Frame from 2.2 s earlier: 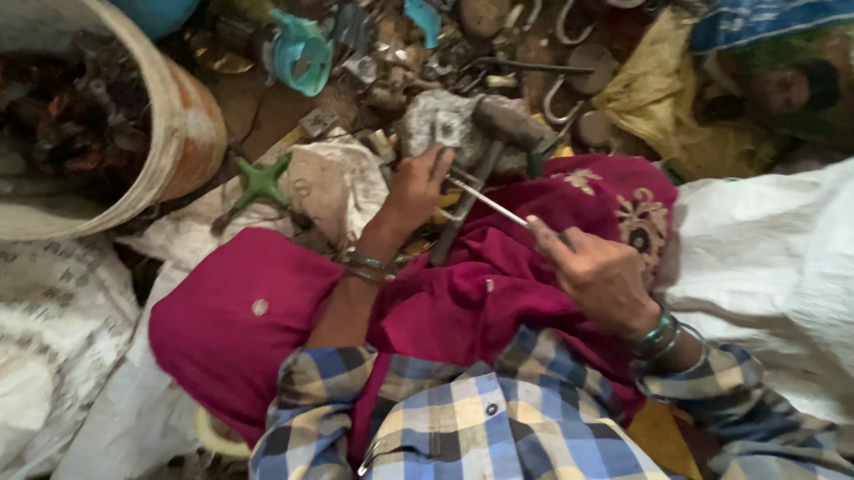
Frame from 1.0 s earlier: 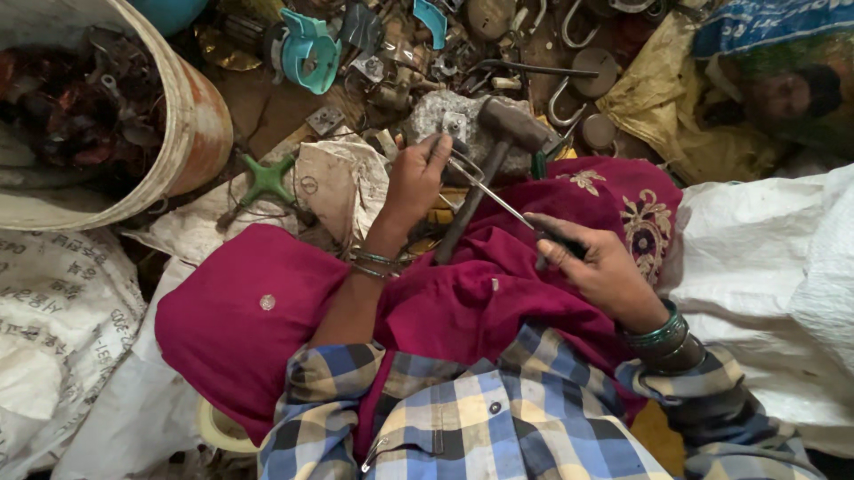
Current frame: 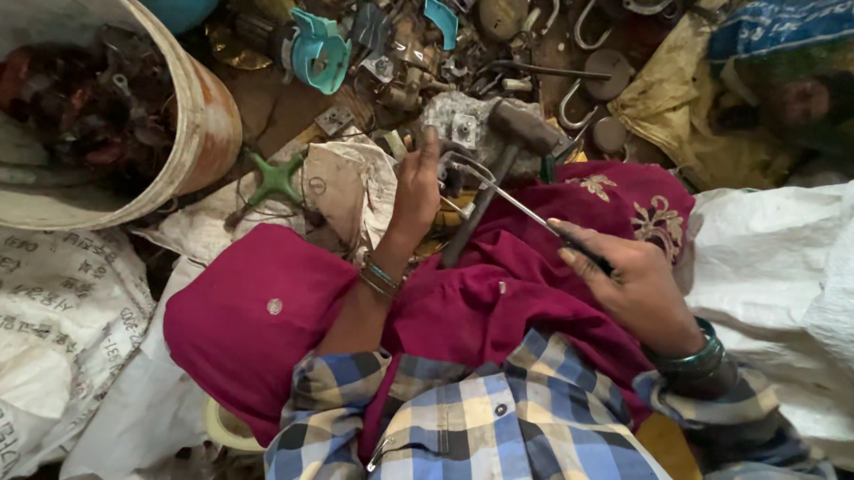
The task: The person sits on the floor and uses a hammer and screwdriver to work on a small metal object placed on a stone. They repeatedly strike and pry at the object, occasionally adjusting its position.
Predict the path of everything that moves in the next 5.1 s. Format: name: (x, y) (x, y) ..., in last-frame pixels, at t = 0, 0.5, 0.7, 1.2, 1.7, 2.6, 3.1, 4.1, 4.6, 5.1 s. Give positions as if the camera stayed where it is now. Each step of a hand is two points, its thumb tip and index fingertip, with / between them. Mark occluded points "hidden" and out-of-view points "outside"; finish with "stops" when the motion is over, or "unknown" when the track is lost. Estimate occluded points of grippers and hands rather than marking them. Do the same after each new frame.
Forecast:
screwdriver with dark green handle: (540, 221) (534, 225) (533, 227) (536, 217) (490, 115) (567, 64) (485, 114) (501, 111) (479, 123) (481, 120)
small dark part with U-shaped metal bracket: (455, 181) (450, 182) (450, 182) (433, 167) (396, 133) (425, 160) (437, 164) (436, 126) (432, 141) (428, 135)
left hand: (431, 134)/(448, 164) (411, 129)/(452, 143) (414, 132)/(452, 142) (393, 136)/(429, 127) (379, 117)/(382, 112) (413, 138)/(416, 136) (423, 135)/(438, 140) (444, 132)/(436, 108) (441, 132)/(437, 115) (439, 133)/(435, 119)
right hand: (565, 259)/(558, 222) (554, 255)/(545, 224) (554, 256)/(543, 225) (570, 243)/(553, 222) (475, 155)/(483, 115) (526, 93)/(551, 62) (469, 145)/(466, 132) (482, 135)/(481, 134) (464, 148)/(461, 144) (470, 141)/(465, 145)

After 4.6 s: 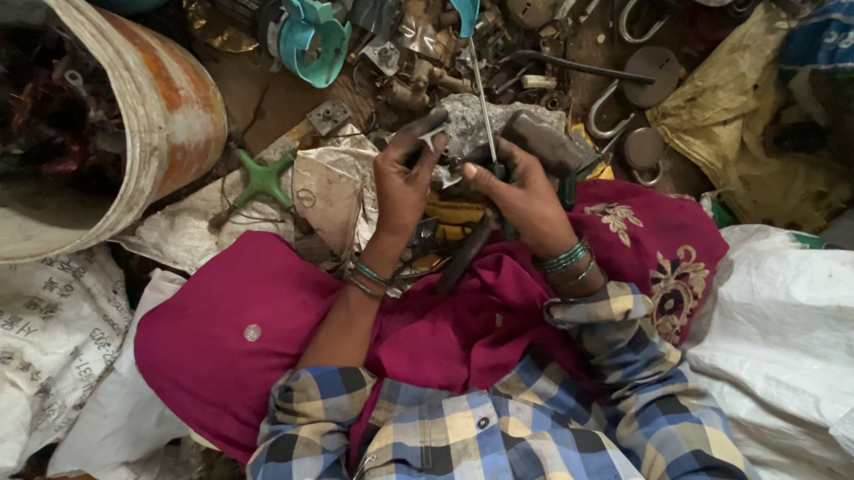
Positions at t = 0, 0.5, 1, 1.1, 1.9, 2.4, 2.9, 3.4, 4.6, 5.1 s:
screwdriver with dark green handle: (490, 136) (492, 132) (511, 122) (511, 122) (500, 127) (491, 188) (484, 193) stops
small dark part with U-shaped metal bracket: (432, 148) (427, 141) (431, 144) (426, 152) (457, 180) (410, 170) (408, 174) (409, 175) (412, 176) (405, 166)
left hand: (443, 139)/(441, 116) (441, 140)/(437, 122) (424, 142)/(427, 117) (416, 133)/(424, 118) (441, 140)/(466, 155) (395, 126)/(406, 159) (397, 128)/(391, 164) (395, 127)/(394, 165) (402, 127)/(409, 157) (389, 119)/(388, 158)
right hand: (467, 169)/(466, 158) (475, 162)/(471, 158) (485, 177)/(490, 141) (489, 179)/(491, 139) (479, 168)/(482, 155) (524, 226)/(516, 188) (512, 223)/(509, 190) (512, 226)/(506, 193) (519, 222)/(512, 191) (511, 219)/(509, 192)

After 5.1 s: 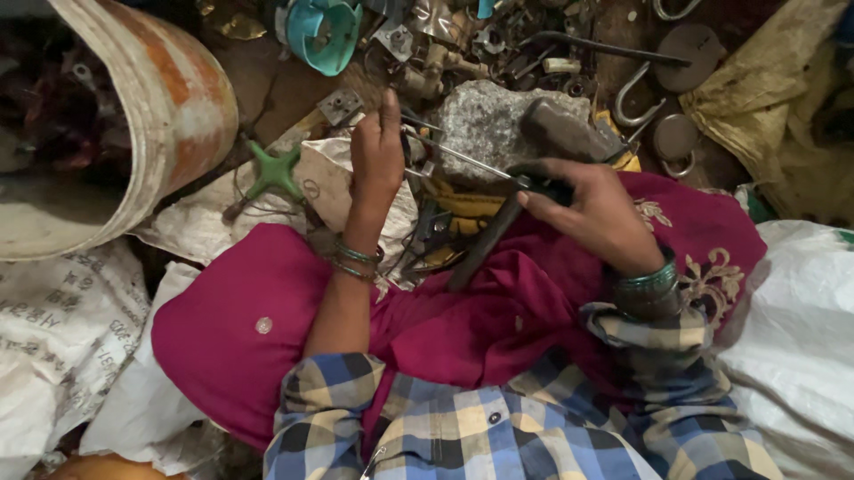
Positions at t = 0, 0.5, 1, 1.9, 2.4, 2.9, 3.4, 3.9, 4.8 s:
screwdriver with dark green handle: (496, 172) (525, 208) (537, 245) (539, 273) (543, 281) (544, 281) (551, 281) (545, 282) (560, 286)
small dark part with U-shaped metal bracket: (411, 144) (447, 166) (472, 182) (471, 189) (469, 188) (471, 189) (476, 199) (482, 218) (487, 217)
left hand: (392, 93)/(393, 136) (443, 107)/(435, 148) (475, 135)/(466, 153) (471, 143)/(469, 163) (473, 143)/(463, 164) (477, 145)/(465, 169) (485, 156)/(479, 162) (495, 181)/(486, 175) (498, 178)/(488, 176)
right hand: (524, 200)/(522, 170) (548, 240)/(546, 211) (555, 284)/(555, 251) (558, 316)/(558, 281) (558, 321)/(565, 293) (559, 319)/(565, 293) (573, 310)/(573, 278) (564, 312)/(548, 302) (571, 319)/(579, 292)

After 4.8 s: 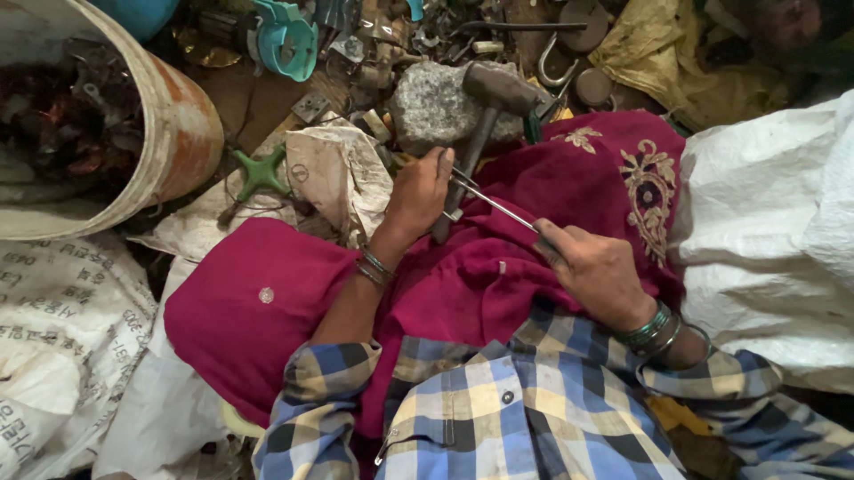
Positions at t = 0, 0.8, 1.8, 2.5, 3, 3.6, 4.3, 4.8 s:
screwdriver with dark green handle: (520, 221) (507, 233) (506, 232) (506, 233) (506, 233) (518, 220) stops
left hand: (452, 150)/(446, 160) (415, 124)/(452, 143) (424, 121)/(457, 157) (428, 122)/(421, 171) (430, 121)/(427, 171) (439, 127)/(460, 156) (455, 142)/(464, 174) (447, 136)/(460, 163)
right hand: (538, 249)/(537, 221) (529, 266)/(524, 234) (528, 266)/(526, 232) (528, 267)/(524, 232) (530, 266)/(526, 233) (535, 255)/(534, 222) stops

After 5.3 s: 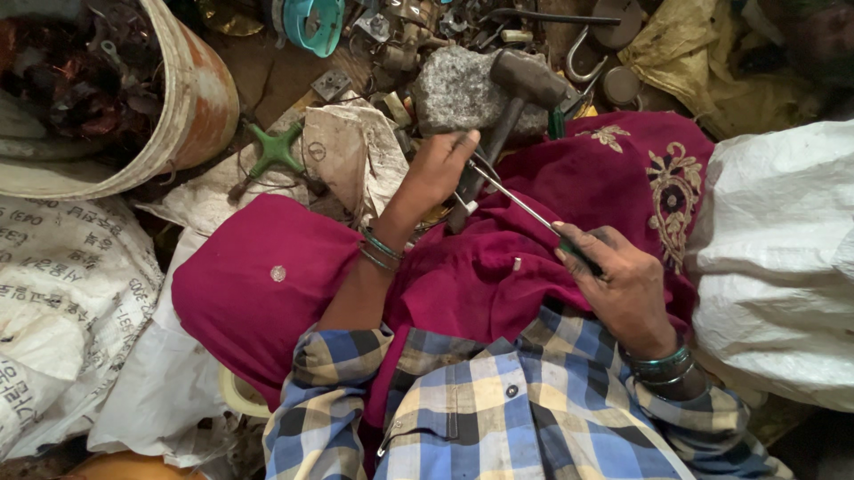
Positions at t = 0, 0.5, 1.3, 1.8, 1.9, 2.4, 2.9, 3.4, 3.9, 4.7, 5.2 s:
left hand: (475, 131)/(475, 161) (480, 136)/(470, 166) (471, 126)/(470, 154) (459, 118)/(472, 141) (464, 119)/(474, 141) (471, 120)/(477, 139) (471, 120)/(475, 133) (472, 121)/(473, 140) (472, 121)/(479, 133) (472, 125)/(480, 138) (474, 132)/(467, 164)
right hand: (560, 254)/(559, 220) (563, 246)/(563, 231) (561, 243)/(570, 218) (559, 255)/(552, 232) (560, 255)/(549, 234) (568, 254)/(549, 238) (569, 254)/(551, 239) (571, 253)/(552, 238) (569, 255)/(553, 239) (563, 258)/(552, 236) (559, 258)/(561, 224)

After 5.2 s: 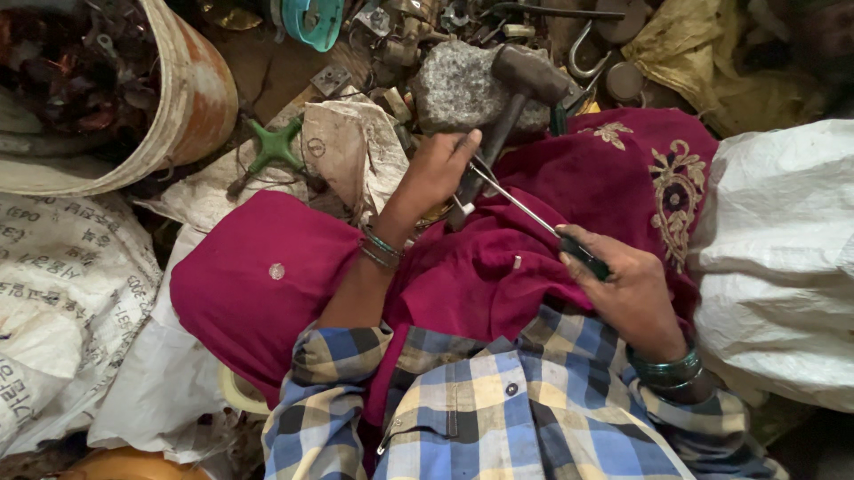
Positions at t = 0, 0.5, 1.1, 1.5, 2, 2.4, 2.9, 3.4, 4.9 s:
screwdriver with dark green handle: (544, 224) (529, 227) (531, 218) (532, 211) (542, 210) (542, 208) (546, 207) (547, 215) (562, 197)
small dark part with U-shaped metal bracket: (471, 179) (465, 184) (455, 177) (455, 176) (460, 170) (461, 171) (460, 169) (465, 172) (450, 153)
left hand: (477, 131)/(470, 163) (468, 139)/(458, 169) (460, 134)/(452, 156) (460, 132)/(450, 157) (459, 126)/(452, 146) (462, 128)/(456, 143) (459, 124)/(455, 145) (463, 130)/(459, 142) (432, 105)/(448, 129)
right hand: (562, 259)/(564, 225) (548, 254)/(547, 228) (551, 252)/(547, 219) (572, 232)/(549, 208) (563, 222)/(567, 209) (561, 230)/(573, 216) (568, 223)/(580, 212) (553, 233)/(578, 226) (574, 219)/(594, 197)

